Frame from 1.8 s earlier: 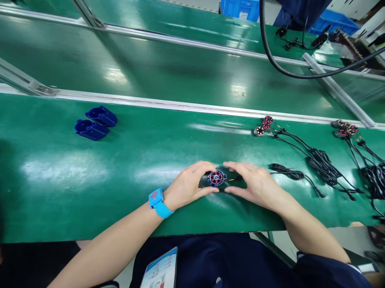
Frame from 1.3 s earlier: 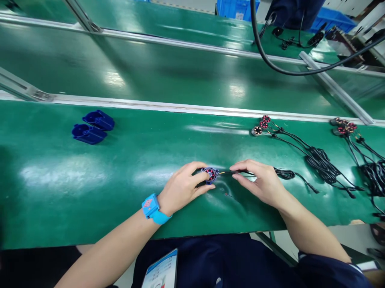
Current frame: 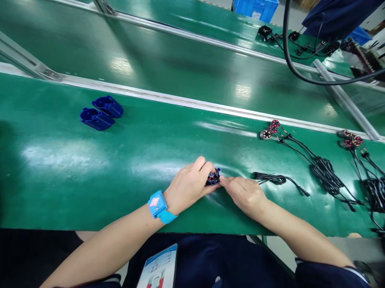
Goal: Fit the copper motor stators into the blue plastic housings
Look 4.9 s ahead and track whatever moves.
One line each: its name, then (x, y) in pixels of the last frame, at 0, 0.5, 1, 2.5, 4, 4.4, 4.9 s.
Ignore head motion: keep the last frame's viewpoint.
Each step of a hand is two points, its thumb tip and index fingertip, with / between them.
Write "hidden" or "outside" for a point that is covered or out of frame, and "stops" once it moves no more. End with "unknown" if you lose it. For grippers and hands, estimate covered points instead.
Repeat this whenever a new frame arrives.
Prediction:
blue housing with wired stator: (212, 176) (212, 177) (209, 177) (241, 175) (195, 158) (184, 128) (184, 128)
blue plastic housing: (97, 119) (97, 119) (97, 119) (97, 119) (97, 119) (93, 117) (164, 128)
copper stator with black cable: (265, 134) (265, 134) (265, 134) (265, 134) (265, 134) (265, 134) (245, 153)
left hand: (217, 183)/(210, 174) (216, 181)/(209, 173) (212, 181)/(210, 169) (211, 184)/(222, 174) (197, 160)/(197, 151) (112, 119)/(88, 105) (165, 137)/(162, 134)
right hand: (226, 184)/(220, 182) (223, 183)/(219, 179) (221, 183)/(214, 176) (219, 183)/(222, 172) (249, 185)/(247, 169) (259, 153)/(259, 146) (245, 157)/(244, 154)

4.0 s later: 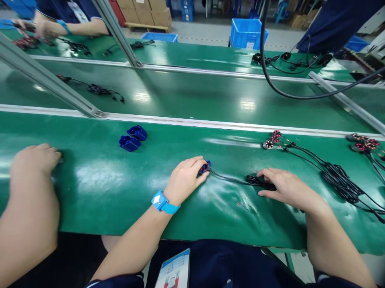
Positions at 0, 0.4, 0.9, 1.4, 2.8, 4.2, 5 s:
blue housing with wired stator: (204, 168) (190, 151) stops
blue plastic housing: (129, 143) (127, 142) (178, 146) (217, 172) (225, 187) (223, 182) (221, 181)
copper stator with black cable: (268, 145) (268, 145) (249, 162) (244, 166) (233, 188) (223, 182) (220, 181)
left hand: (206, 171)/(206, 163) (141, 142)/(125, 133) (180, 153)/(177, 151) (214, 175)/(214, 176) (231, 196)/(234, 170) (227, 190)/(224, 178) (222, 187)/(218, 179)
right hand: (256, 193)/(254, 177) (263, 161)/(262, 155) (250, 166)/(249, 163) (243, 173)/(241, 158) (233, 194)/(232, 187) (240, 179)/(237, 175) (232, 188)/(225, 185)

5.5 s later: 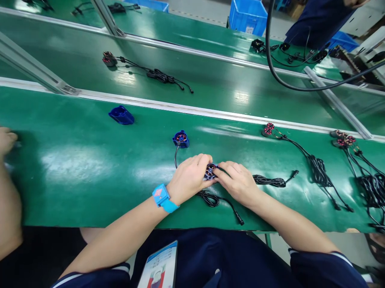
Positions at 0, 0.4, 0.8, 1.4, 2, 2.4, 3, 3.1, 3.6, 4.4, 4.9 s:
blue plastic housing: (210, 172) (212, 174) (213, 169) (206, 166) (207, 165) (191, 129) stops
blue plastic housing: (122, 116) (122, 116) (122, 116) (122, 116) (122, 116) (122, 116) (156, 113) (188, 129) (223, 166) stops
copper stator with black cable: (210, 172) (212, 175) (210, 172) (207, 166) (207, 165) (192, 127) stops
red copper stator with black cable: (267, 131) (267, 131) (267, 131) (267, 131) (267, 131) (267, 131) (261, 134) (253, 139) (236, 158) (229, 165) (225, 166)
left hand: (216, 178)/(211, 165) (217, 179)/(214, 171) (212, 177)/(218, 171) (210, 174)/(209, 161) (209, 170)/(208, 159) (158, 121)/(147, 104) (157, 120)/(140, 113) (192, 137)/(178, 122) (219, 174)/(228, 155) (223, 176)/(228, 149) (223, 177)/(227, 154)
right hand: (219, 177)/(214, 170) (218, 178)/(212, 170) (219, 178)/(219, 172) (215, 178)/(217, 166) (214, 185)/(214, 158) (232, 208)/(221, 186) (261, 135)/(261, 133) (252, 143)/(251, 141) (239, 166)/(232, 161) (232, 172)/(226, 168) (230, 172)/(226, 170)

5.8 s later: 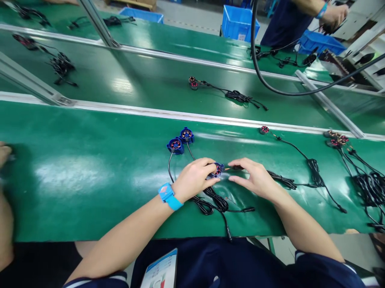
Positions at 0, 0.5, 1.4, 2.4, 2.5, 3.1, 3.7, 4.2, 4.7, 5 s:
blue plastic housing: (217, 170) (212, 165) (205, 163) (213, 168) (213, 169) (218, 175) (212, 171) stops
red copper stator with black cable: (217, 169) (212, 164) (203, 161) (213, 167) (214, 168) (218, 174) (212, 171) stops
pale copper stator with black cable: (192, 81) (192, 81) hidden (202, 125) (202, 125) (199, 123) stops
red copper stator with black cable: (194, 86) (194, 86) hidden (214, 143) (212, 143) (207, 142) stops
left hand: (219, 179)/(215, 175) (217, 173)/(212, 167) (207, 167)/(205, 164) (214, 179)/(213, 172) (214, 179)/(213, 173) (215, 183)/(220, 179) (215, 176)/(212, 171) (215, 176)/(212, 171) (212, 175)/(212, 169) (213, 177)/(211, 166)
right hand: (231, 178)/(229, 167) (220, 106)/(219, 95) (195, 112)/(196, 111) (260, 130)/(256, 124) (259, 134)/(256, 127) (236, 171)/(232, 164) (225, 175)/(217, 173) (224, 176)/(219, 175) (221, 177)/(216, 175) (221, 175)/(215, 170)

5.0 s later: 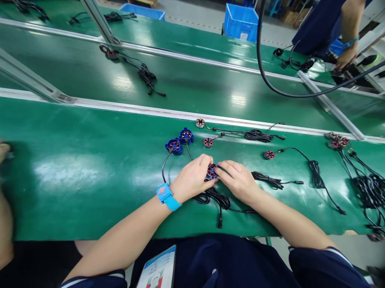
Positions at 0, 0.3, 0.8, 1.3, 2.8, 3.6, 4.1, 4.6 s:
blue housing with wired stator: (174, 146) (174, 146) (174, 146) (174, 146) (183, 169) (245, 180) (290, 164) (318, 143)
blue plastic housing: (186, 137) (186, 137) (186, 137) (186, 137) (190, 146) (238, 165) (288, 154) (316, 137)
blue plastic housing: (212, 172) (213, 174) (214, 170) (210, 169) (210, 169) (254, 161) (302, 155) (327, 141)
copper stator with black cable: (186, 136) (186, 136) (186, 136) (186, 136) (190, 145) (238, 165) (289, 153) hidden
red copper stator with black cable: (212, 172) (213, 175) (212, 171) (210, 168) (210, 168) (255, 160) (304, 155) hidden
red copper stator with black cable: (269, 154) (269, 154) (269, 154) (269, 154) (269, 154) (269, 154) (297, 147) hidden
left hand: (214, 177)/(212, 166) (215, 178)/(216, 169) (216, 179)/(222, 172) (212, 179)/(209, 161) (192, 161)/(188, 141) (247, 193)/(256, 173) (293, 174)/(304, 157) (230, 152)/(225, 142)
right hand: (222, 175)/(216, 170) (220, 175)/(214, 169) (221, 177)/(223, 169) (224, 183)/(223, 165) (244, 218)/(244, 218) (298, 187)/(305, 177) (340, 191)/(351, 190) (277, 151)/(282, 135)

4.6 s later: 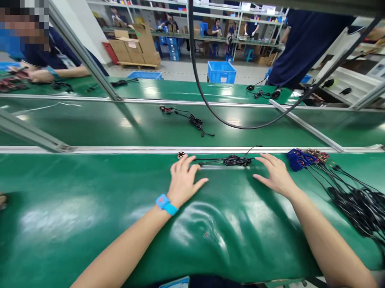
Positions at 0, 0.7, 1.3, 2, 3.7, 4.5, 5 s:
pale copper stator with black cable: (181, 154) (184, 155) (195, 173) hidden (191, 185) stops
red copper stator with black cable: (187, 169) (185, 163) (192, 188) (188, 192) stops
bunch of stators with black cables: (166, 110) (166, 110) (166, 110) (166, 110) (190, 105) (202, 121) (224, 122)
left hand: (208, 181)/(203, 172) (185, 168)/(187, 165) (194, 194)/(192, 192) (190, 178)/(188, 180) (183, 186)/(184, 173) (183, 187)/(183, 174) (178, 183)/(179, 171)
right hand: (256, 173)/(256, 158) (247, 176)/(252, 172) (270, 189)/(271, 182) (273, 173)/(271, 173) (235, 126)/(236, 120) (266, 163)/(275, 161) (231, 129)/(234, 124)

